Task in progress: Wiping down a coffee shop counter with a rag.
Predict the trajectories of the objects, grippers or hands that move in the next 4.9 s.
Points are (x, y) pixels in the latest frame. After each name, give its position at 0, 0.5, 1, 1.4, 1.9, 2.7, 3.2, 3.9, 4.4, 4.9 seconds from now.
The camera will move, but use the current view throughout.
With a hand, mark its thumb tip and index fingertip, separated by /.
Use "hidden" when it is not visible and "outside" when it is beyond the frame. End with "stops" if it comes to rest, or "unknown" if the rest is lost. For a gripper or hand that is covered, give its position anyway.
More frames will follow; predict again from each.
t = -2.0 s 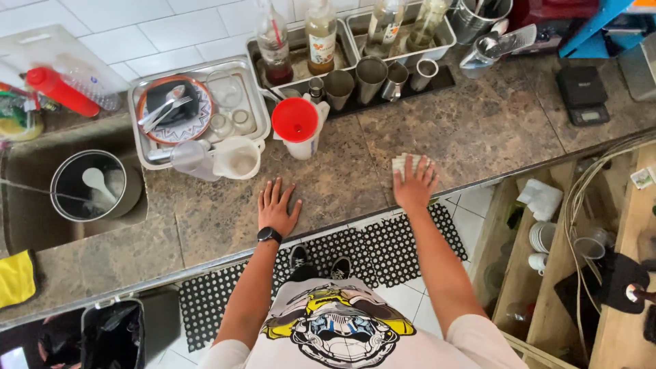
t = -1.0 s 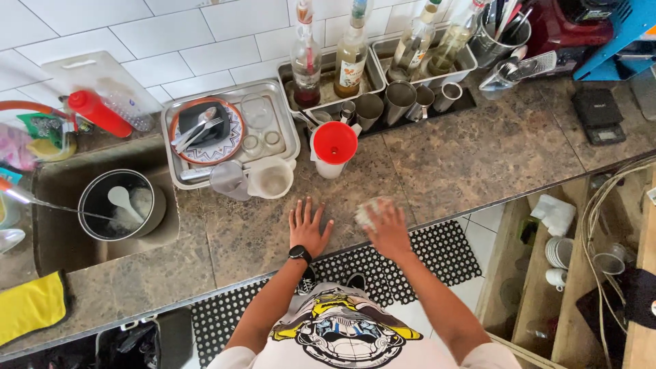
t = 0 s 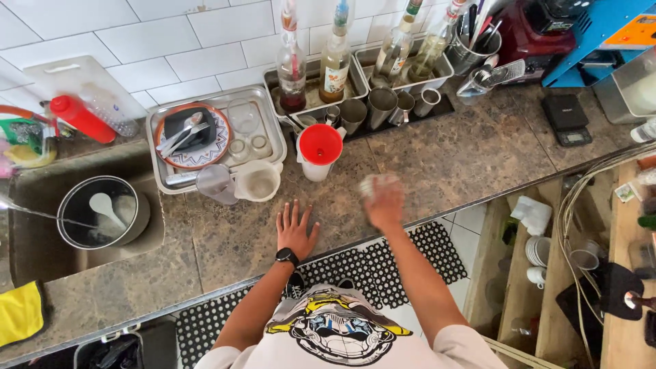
small off-white checked rag: (379, 188) (413, 186) (365, 201) (352, 197) (363, 169) (414, 187) (347, 217) (346, 221) (368, 191) (405, 187)
right hand: (366, 197)/(375, 175) (399, 190)/(413, 176) (357, 212)/(359, 191) (346, 207)/(342, 191) (354, 175)/(356, 157) (402, 192)/(414, 176) (338, 229)/(337, 209) (336, 234)/(337, 215) (357, 196)/(362, 176) (392, 190)/(403, 176)

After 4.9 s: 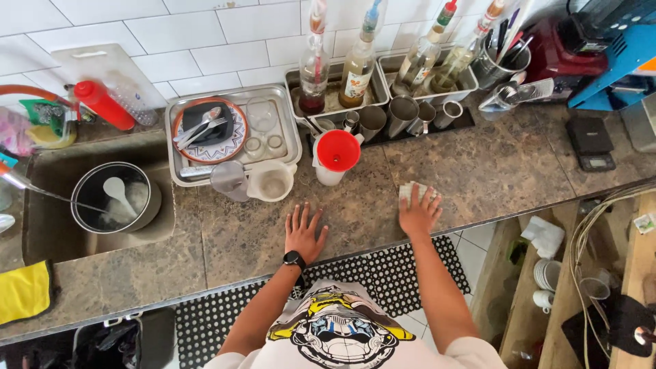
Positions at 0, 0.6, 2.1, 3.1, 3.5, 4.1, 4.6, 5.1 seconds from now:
small off-white checked rag: (417, 196) (396, 195) (375, 204) (429, 199) (383, 211) (426, 204) (473, 186) (462, 187)
left hand: (326, 227)/(321, 210) (325, 227)/(318, 211) (326, 228)/(320, 211) (326, 228)/(319, 211) (324, 226)/(318, 209) (331, 227)/(323, 210) (380, 224)/(373, 203) (383, 220)/(376, 199)
right hand: (403, 198)/(416, 185) (384, 202)/(392, 183) (362, 213)/(368, 193) (415, 205)/(423, 186) (374, 223)/(374, 204) (410, 213)/(417, 194) (457, 185)/(474, 174) (445, 192)/(455, 176)

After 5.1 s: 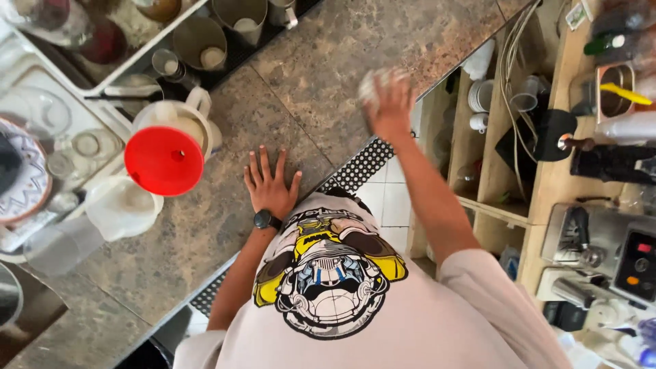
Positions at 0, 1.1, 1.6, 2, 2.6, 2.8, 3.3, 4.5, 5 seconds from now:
small off-white checked rag: (384, 88) (390, 93) (410, 55) (463, 37) (475, 25) (422, 32) (461, 21) (449, 56) (443, 47)
left hand: (301, 172)/(284, 149) (324, 120)/(305, 98) (323, 116)/(308, 96) (327, 116)/(312, 94) (328, 116)/(311, 94) (326, 120)/(313, 98) (327, 121)/(310, 100) stops
right hand: (366, 102)/(374, 76) (377, 111)/(375, 86) (391, 69)/(398, 39) (443, 43)/(459, 21) (458, 27)/(472, 6) (408, 40)/(412, 14) (443, 27)/(456, 2) (430, 65)/(438, 42) (431, 53)/(437, 29)

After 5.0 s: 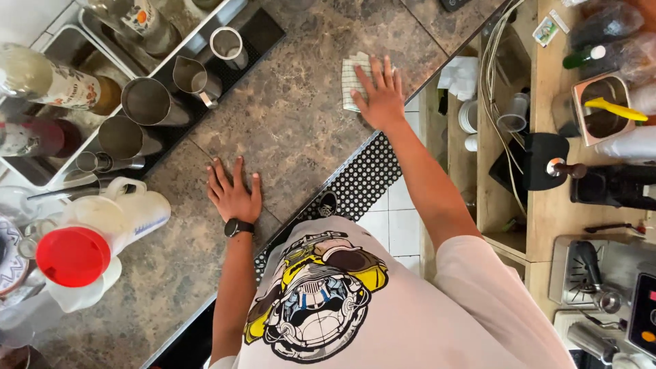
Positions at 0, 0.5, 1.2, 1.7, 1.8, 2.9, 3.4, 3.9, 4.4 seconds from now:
small off-white checked rag: (366, 82) (363, 80) (368, 69) (344, 136) (374, 116) (338, 134) (345, 114) (407, 26) (378, 85)
left hand: (256, 174)/(239, 158) (257, 175)/(241, 158) (255, 172)/(237, 154) (255, 177)/(235, 158) (254, 177)/(239, 159) (319, 351)/(288, 353) (323, 136)/(312, 113) (325, 138)/(312, 120) (256, 50)/(242, 0)
right hand: (352, 91)/(357, 64) (346, 82)/(366, 59) (343, 69)/(366, 47) (330, 150)/(331, 129) (355, 122)/(364, 99) (323, 151)/(324, 122) (332, 128)/(330, 97) (380, 41)/(388, 12) (358, 102)/(358, 75)

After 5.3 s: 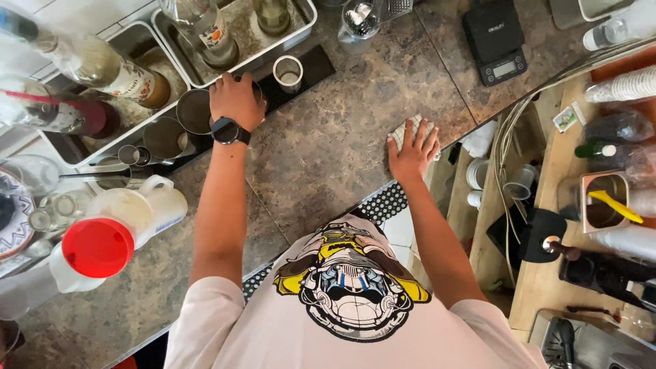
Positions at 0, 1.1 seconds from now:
small off-white checked rag: (413, 139) (397, 155)
right hand: (388, 140)/(409, 121) (379, 163)/(383, 139)

